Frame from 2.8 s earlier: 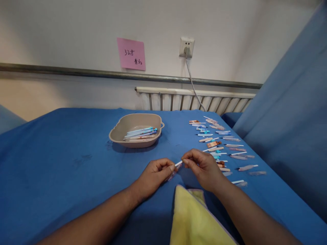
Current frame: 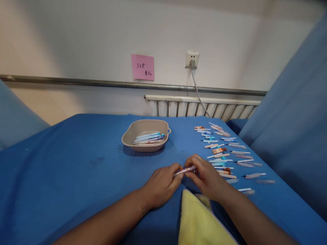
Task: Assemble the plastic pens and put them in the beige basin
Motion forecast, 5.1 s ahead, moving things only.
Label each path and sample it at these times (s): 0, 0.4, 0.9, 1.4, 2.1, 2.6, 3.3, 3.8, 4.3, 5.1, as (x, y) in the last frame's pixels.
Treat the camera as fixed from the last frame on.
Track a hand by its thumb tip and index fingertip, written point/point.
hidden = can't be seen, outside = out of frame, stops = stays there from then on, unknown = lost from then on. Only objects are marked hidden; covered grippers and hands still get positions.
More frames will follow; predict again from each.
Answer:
pink patterned pen barrel: (187, 170) (185, 174) (184, 174) (184, 165) (183, 167) (184, 168) (183, 170) (179, 171) (174, 175) (177, 158)
pen front section with white refill: (176, 174) (175, 176) (172, 174) (176, 165) (175, 166) (177, 167) (172, 168) (170, 171) (169, 178) (165, 167)
left hand: (184, 175)/(184, 177) (183, 178)/(184, 174) (181, 173)/(182, 167) (179, 163)/(173, 164) (177, 161)/(175, 168) (181, 166)/(175, 168) (181, 168)/(177, 169) (179, 173)/(180, 173) (175, 183)/(177, 181) (170, 169)/(172, 169)
right hand: (188, 173)/(187, 170) (185, 174)/(186, 174) (186, 176)/(182, 175) (188, 169)/(184, 169) (187, 170)/(183, 170) (186, 170)/(183, 171) (186, 171)/(184, 175) (184, 174)/(181, 178) (181, 175)/(177, 179) (192, 158)/(189, 167)

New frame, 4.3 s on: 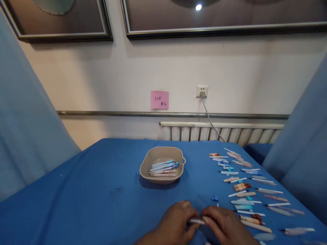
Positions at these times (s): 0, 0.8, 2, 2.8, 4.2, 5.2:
pink patterned pen barrel: (199, 222) (201, 203) (171, 168) (187, 173) (211, 195) (211, 196)
pen front section with white refill: (192, 220) (186, 204) (161, 169) (175, 177) (202, 204) (201, 203)
blue pen clip cap: (215, 199) (215, 199) hidden (219, 186) (224, 184) (223, 185)
left hand: (199, 228)/(201, 226) (191, 208)/(193, 208) (165, 170)/(165, 171) (179, 178)/(177, 182) (204, 205)/(200, 212) (202, 204)/(199, 211)
right hand: (205, 219)/(201, 223) (215, 197)/(213, 208) (220, 202)/(212, 204) (221, 185)/(217, 185) (228, 182)/(225, 181) (226, 186)/(223, 184)

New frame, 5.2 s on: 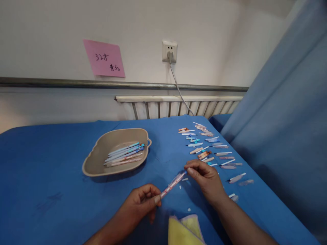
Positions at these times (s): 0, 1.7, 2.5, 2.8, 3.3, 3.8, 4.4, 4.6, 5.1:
pink patterned pen barrel: (173, 184) (129, 151) hidden hidden (130, 145) stops
blue pen clip cap: (185, 171) hidden (179, 179) (179, 175) (184, 173) (182, 173) stops
pink patterned pen: hidden hidden (125, 148) (132, 145) (176, 184) (174, 183) stops
left hand: (163, 196)/(160, 202) (125, 166)/(127, 166) (124, 153)/(124, 156) (132, 148)/(130, 154) (174, 188)/(175, 194) (173, 187)/(173, 193) (171, 189)/(173, 191) stops

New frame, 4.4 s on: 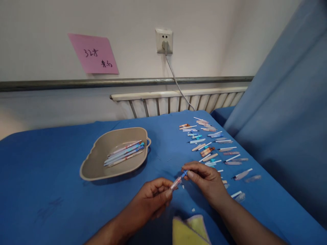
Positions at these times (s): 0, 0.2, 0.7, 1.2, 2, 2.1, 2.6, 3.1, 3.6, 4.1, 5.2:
blue pen clip cap: (184, 174) (184, 175) (183, 176) (183, 174) (184, 173) (184, 174) (183, 179) (181, 182) (180, 183) (179, 185) (185, 170)
pink patterned pen: (175, 184) (175, 184) (175, 185) (175, 184) (175, 184) (175, 184) (138, 171) (126, 166) stops
pale peach pen: hidden hidden hidden hidden hidden hidden hidden hidden hidden (134, 154) (176, 179)
left hand: (174, 192)/(176, 193) (174, 192)/(175, 193) (175, 193)/(177, 193) (175, 192)/(176, 191) (174, 192)/(175, 190) (173, 192)/(175, 190) (144, 176)/(149, 175) (127, 171)/(127, 170) (123, 164)/(122, 163) (125, 164)/(125, 161) (174, 186)/(178, 192)
right hand: (188, 174)/(183, 170) (188, 175)/(183, 171) (187, 176)/(182, 172) (187, 177)/(183, 169) (187, 172)/(183, 167) (186, 172)/(183, 168) (185, 177)/(183, 174) (182, 182)/(181, 177) (182, 183)/(180, 180) (182, 183)/(179, 181) (189, 169)/(187, 165)

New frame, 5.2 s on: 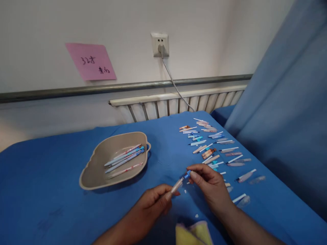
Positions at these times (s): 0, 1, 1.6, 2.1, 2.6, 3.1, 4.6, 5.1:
blue pen clip cap: (186, 176) (184, 180) (191, 175) hidden hidden hidden (191, 194) (191, 194)
pale peach pen: (177, 186) (176, 190) (176, 189) (176, 191) (175, 187) (128, 163) hidden hidden
left hand: (175, 194)/(180, 199) (174, 196)/(177, 207) (174, 198)/(177, 205) (174, 200)/(176, 206) (171, 196)/(174, 203) (120, 169)/(125, 166) (190, 185)/(191, 175) (188, 196)/(188, 185)
right hand: (191, 174)/(188, 169) (186, 179)/(183, 175) (193, 171)/(186, 172) (184, 184)/(186, 189) (188, 173)/(185, 178) (179, 197)/(177, 194) unknown

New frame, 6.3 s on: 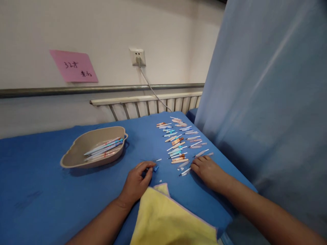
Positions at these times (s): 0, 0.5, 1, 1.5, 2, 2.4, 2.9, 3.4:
white pen refill with dark tip: (186, 171) (185, 174) (187, 167) (182, 141) (190, 136) (188, 136) (184, 140) (162, 143)
left hand: (152, 169)/(156, 166) (153, 169)/(156, 167) (180, 218)/(192, 207) (177, 186)/(179, 190) (172, 174)/(171, 172) (176, 178)/(176, 169) (161, 165)/(164, 159) (152, 158)/(156, 154)
right hand: (196, 171)/(192, 170) (194, 170)/(192, 172) (196, 166)/(193, 169) (180, 147)/(183, 149) (185, 141)/(190, 142) (183, 142)/(188, 143) (179, 147)/(183, 147) (159, 146)/(162, 148)

